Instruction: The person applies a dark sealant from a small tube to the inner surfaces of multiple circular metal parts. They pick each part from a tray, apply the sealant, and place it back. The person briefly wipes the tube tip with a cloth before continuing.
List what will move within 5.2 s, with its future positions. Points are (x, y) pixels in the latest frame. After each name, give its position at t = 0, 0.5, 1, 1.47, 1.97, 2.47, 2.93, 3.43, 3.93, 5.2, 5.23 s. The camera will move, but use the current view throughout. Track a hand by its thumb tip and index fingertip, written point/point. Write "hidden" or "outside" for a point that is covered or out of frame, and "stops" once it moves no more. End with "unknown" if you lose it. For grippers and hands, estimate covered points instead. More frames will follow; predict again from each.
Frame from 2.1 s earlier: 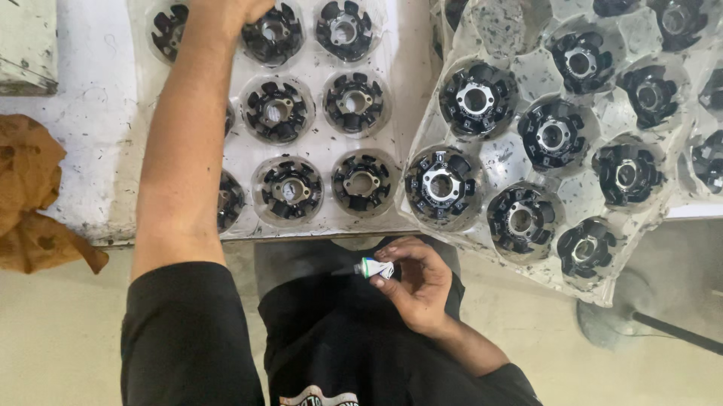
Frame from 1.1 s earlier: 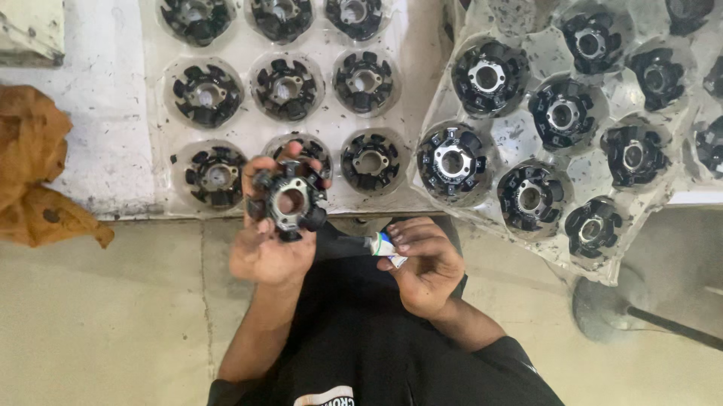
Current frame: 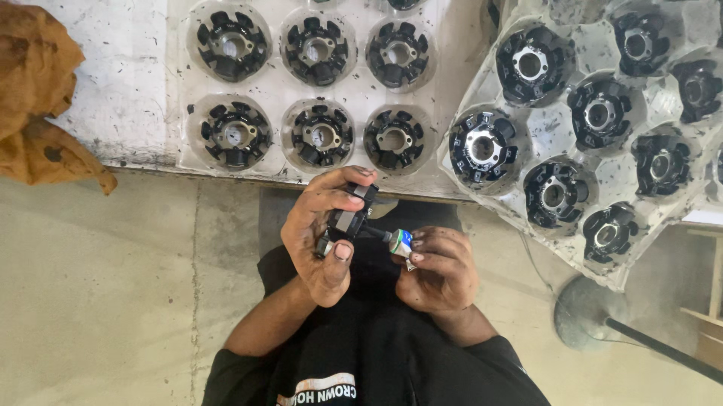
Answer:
small sealant tube: (401, 244) (402, 242) (408, 241) (410, 239) (412, 239) (407, 239) (431, 241) (413, 245) (409, 259) (415, 249) (414, 250)
black circular stator core: (347, 219) (345, 214) (341, 209) (348, 208) (350, 208) (351, 206) (319, 45) hidden hidden hidden hidden
black circular stator core: outside outside outside outside outside outside outside outside outside (373, 201) (377, 203)
left hand: (346, 244)/(355, 199) (334, 243)/(341, 198) (298, 211)/(325, 167) (311, 204)/(339, 167) (314, 203)/(343, 169) (315, 194)/(349, 168) (285, 7)/outside unknown
right hand: (406, 250)/(419, 255) (406, 248)/(422, 252) (405, 246)/(433, 247) (405, 244)/(429, 243) (405, 241)/(430, 244) (408, 240)/(426, 243) (422, 251)/(450, 247) (408, 257)/(430, 250) (417, 273)/(429, 251) (411, 255)/(433, 253) (410, 254)/(433, 254)

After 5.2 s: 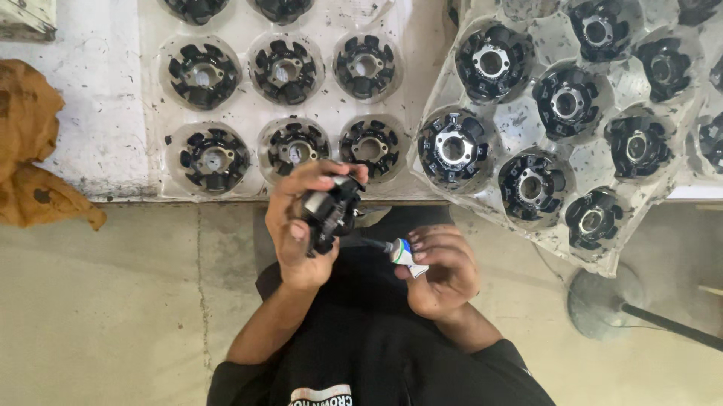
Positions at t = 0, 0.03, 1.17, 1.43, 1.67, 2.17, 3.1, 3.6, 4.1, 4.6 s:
small sealant tube: (403, 254) (403, 255) (403, 255) (407, 249) (408, 251) (404, 248) (416, 258) (401, 261) (431, 257) (408, 254)
black circular stator core: (332, 214) (337, 216) (341, 217) (330, 217) (339, 217) (342, 213) (354, 69) (360, 2) stops
black circular stator core: hidden hidden hidden hidden hidden hidden hidden hidden (354, 94) (353, 213)
left hand: (294, 229)/(327, 184) (303, 234)/(334, 189) (322, 235)/(344, 195) (290, 226)/(320, 184) (300, 218)/(333, 180) (302, 209)/(338, 181) unknown
right hand: (400, 260)/(422, 255) (399, 259)/(421, 257) (403, 255)/(419, 259) (401, 256)/(425, 256) (400, 258)/(428, 258) (401, 247)/(421, 252) (409, 268)/(434, 261) (401, 271)/(421, 260) (422, 266)/(448, 261) (407, 254)/(427, 260)

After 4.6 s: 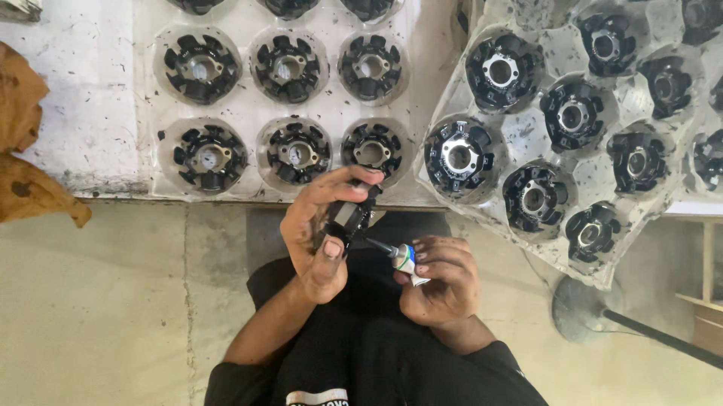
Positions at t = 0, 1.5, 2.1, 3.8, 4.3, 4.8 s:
small sealant tube: (406, 261) (410, 253) (408, 252) (371, 269) (383, 266) (403, 257)
black circular stator core: (351, 217) (342, 218) (350, 216) outside stops
left hand: (332, 243)/(354, 194) (301, 221)/(329, 179) (312, 211)/(345, 178) unknown
right hand: (404, 260)/(425, 267) (404, 256)/(428, 262) (406, 252)/(427, 259) (375, 275)/(384, 273) (381, 273)/(401, 269) (399, 261)/(425, 259)

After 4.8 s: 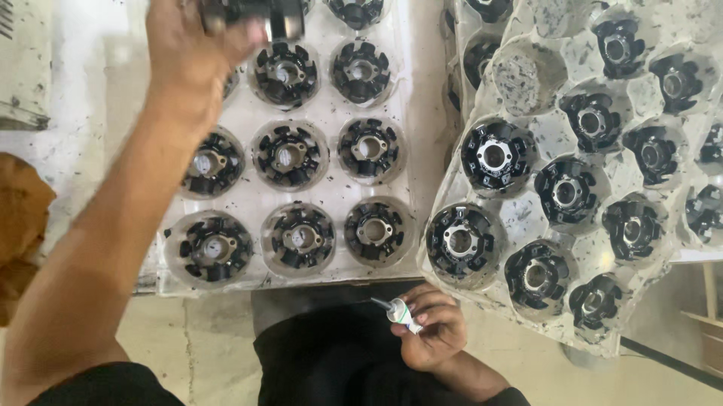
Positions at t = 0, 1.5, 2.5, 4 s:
black circular stator core: hidden (344, 304) (327, 284) (342, 284)
right hand: (397, 317)/(422, 316) (397, 320)/(406, 326) (413, 325)/(429, 307) (388, 313)/(410, 323)

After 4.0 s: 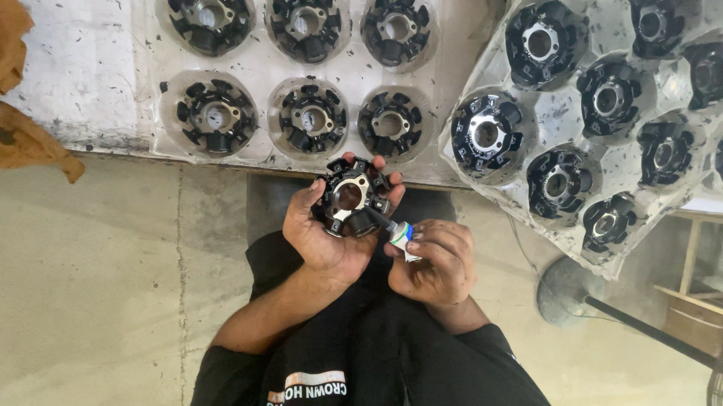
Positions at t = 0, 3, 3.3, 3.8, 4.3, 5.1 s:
small sealant tube: (403, 237) (386, 225) (395, 208) (415, 237) (401, 242) (403, 239)
black circular stator core: hidden outside (282, 20) (342, 190) (362, 214) (358, 202)
left hand: (316, 182)/(350, 156) outside (251, 32)/outside (348, 213)/(352, 156) (369, 246)/(380, 187) (358, 227)/(370, 172)
right hand: (393, 236)/(417, 243) (382, 234)/(391, 235) (389, 212)/(407, 216) (403, 238)/(430, 240) (404, 243)/(419, 246) (400, 240)/(416, 245)

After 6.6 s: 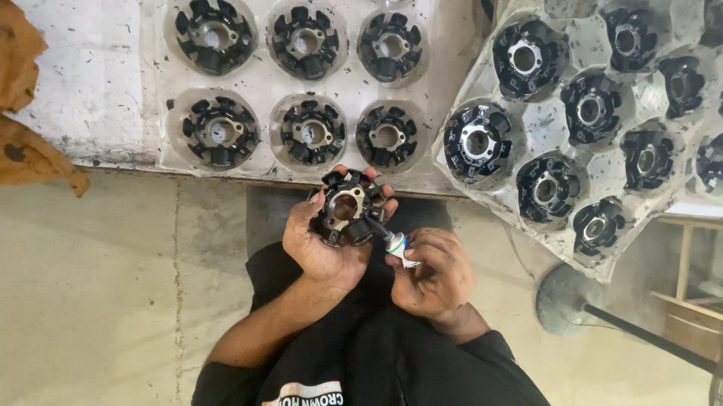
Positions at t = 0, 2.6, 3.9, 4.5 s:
black circular stator core: hidden outside (349, 215) (351, 208)
left hand: (313, 198)/(344, 171) outside (353, 236)/(364, 189) (351, 225)/(367, 183)
right hand: (393, 245)/(414, 250) (377, 246)/(387, 242) (390, 249)/(409, 252) (388, 248)/(409, 251)

